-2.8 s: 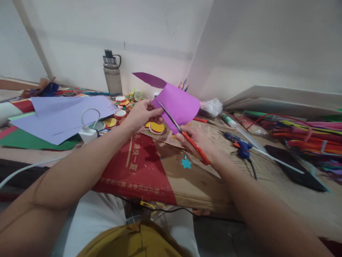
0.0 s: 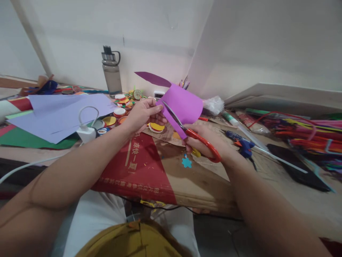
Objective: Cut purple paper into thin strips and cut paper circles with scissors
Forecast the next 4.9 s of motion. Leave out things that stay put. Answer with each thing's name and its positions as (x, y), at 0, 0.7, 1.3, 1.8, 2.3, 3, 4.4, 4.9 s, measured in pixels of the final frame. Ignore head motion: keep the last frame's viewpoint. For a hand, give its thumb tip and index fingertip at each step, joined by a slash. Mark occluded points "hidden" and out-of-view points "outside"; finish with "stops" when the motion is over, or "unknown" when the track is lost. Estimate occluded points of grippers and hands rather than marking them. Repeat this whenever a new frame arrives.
purple paper sheet: (180, 101) (180, 101) (181, 102) (183, 104) (174, 102) (175, 111) (166, 105) (166, 106)
red-handled scissors: (189, 132) (185, 133) (185, 134) (185, 134) (194, 132) (209, 121) (208, 139) (208, 139)
thin purple paper strip: hidden hidden hidden (173, 126) (167, 153) (163, 154) stops
left hand: (168, 107)/(160, 109) (167, 108)/(160, 110) (167, 108)/(160, 110) (167, 110)/(161, 112) (173, 140)/(174, 137) (168, 125)/(169, 122) (163, 118)/(164, 113) (163, 115)/(166, 114)
right hand: (187, 141)/(188, 144) (179, 139)/(182, 142) (182, 139)/(178, 142) (181, 138)/(179, 142) (188, 138)/(192, 146) (202, 117)/(201, 119) (178, 129)/(175, 121) (181, 125)/(183, 125)

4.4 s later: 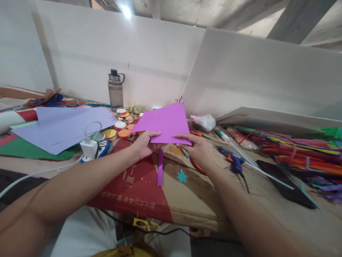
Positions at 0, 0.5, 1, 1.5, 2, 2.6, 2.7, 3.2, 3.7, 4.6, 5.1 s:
left hand: (161, 133)/(163, 129) (162, 130)/(165, 129) (168, 135)/(171, 135) (167, 137)/(168, 136) (167, 138)/(168, 136) (170, 141)/(169, 137) (170, 141)/(168, 138) (170, 140)/(167, 135) (170, 139)/(166, 135) (168, 138)/(166, 135) (170, 138)/(169, 134)
right hand: (175, 144)/(173, 137) (177, 140)/(179, 141) (179, 138)/(181, 139) (176, 139)/(182, 141) (175, 139)/(180, 140) (175, 138)/(181, 139) (175, 138)/(182, 138) (176, 137)/(187, 129) (180, 134)/(180, 131) (181, 134)/(183, 139) (182, 133)/(184, 137)

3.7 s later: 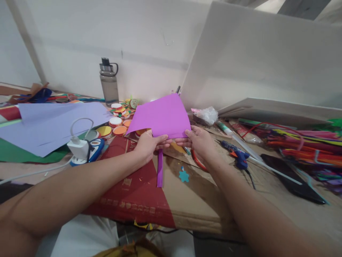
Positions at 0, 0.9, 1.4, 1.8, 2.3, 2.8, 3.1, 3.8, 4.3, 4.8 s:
purple paper sheet: (163, 116) (164, 116) (165, 116) (163, 116) (164, 118) (158, 114) (165, 119) (170, 118) (166, 118) (166, 118)
left hand: (170, 136)/(165, 131) (168, 134)/(166, 131) (169, 135)/(169, 130) (169, 135)/(167, 132) (169, 134)/(167, 130) (163, 129)/(160, 128) (174, 139)/(170, 134) (169, 135)/(170, 134) (174, 139)/(172, 134) (173, 139)/(171, 132)
right hand: (180, 130)/(181, 126) (182, 129)/(184, 135) (184, 129)/(185, 133) (171, 136)/(175, 140) (177, 133)/(180, 139) (193, 125)/(190, 130) (175, 135)/(181, 135) (181, 133)/(187, 134) (173, 137)/(177, 137) (175, 137)/(180, 134)

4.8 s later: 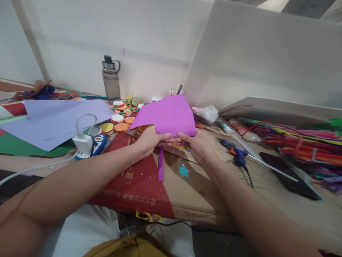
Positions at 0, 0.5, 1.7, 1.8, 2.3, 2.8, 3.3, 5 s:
purple paper sheet: (167, 116) (167, 115) (167, 115) (165, 115) (161, 112) (154, 112) (154, 109) (169, 99)
red-handled scissors: (201, 152) (201, 152) (201, 152) (201, 152) (201, 152) (194, 148) (193, 148) (196, 134)
left hand: (173, 135)/(172, 129) (169, 136)/(170, 133) (173, 136)/(169, 133) (171, 135)/(166, 133) (167, 124)/(161, 122) (159, 117)/(153, 118) (159, 119)/(149, 121) (163, 112)/(159, 95)
right hand: (176, 134)/(181, 131) (183, 135)/(184, 132) (174, 135)/(178, 133) (178, 134)/(182, 131) (177, 132)/(179, 131) (196, 151)/(195, 147) (196, 149)/(196, 143) (189, 131)/(190, 134)

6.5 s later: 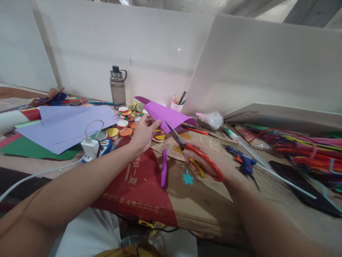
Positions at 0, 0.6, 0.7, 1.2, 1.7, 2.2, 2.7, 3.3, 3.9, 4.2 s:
purple paper sheet: (166, 115) (166, 115) (166, 115) (165, 115) (167, 116) (167, 116) (169, 120) (171, 121) stops
red-handled scissors: (188, 146) (187, 147) (187, 147) (186, 147) (183, 148) (183, 148) (181, 148) stops
left hand: (163, 120)/(156, 116) (164, 121)/(157, 117) (164, 121)/(157, 117) (164, 121)/(157, 117) (166, 123)/(161, 118) (162, 119)/(159, 119) (166, 122)/(161, 122) (168, 125)/(165, 123) (163, 119)/(160, 122) (163, 120)/(158, 124)
right hand: (181, 151)/(188, 156) (178, 152)/(186, 156) (179, 151)/(187, 156) (179, 152)/(188, 157) (175, 151)/(180, 156) (175, 152)/(183, 158) (173, 153)/(177, 155) (172, 153)/(171, 153) stops

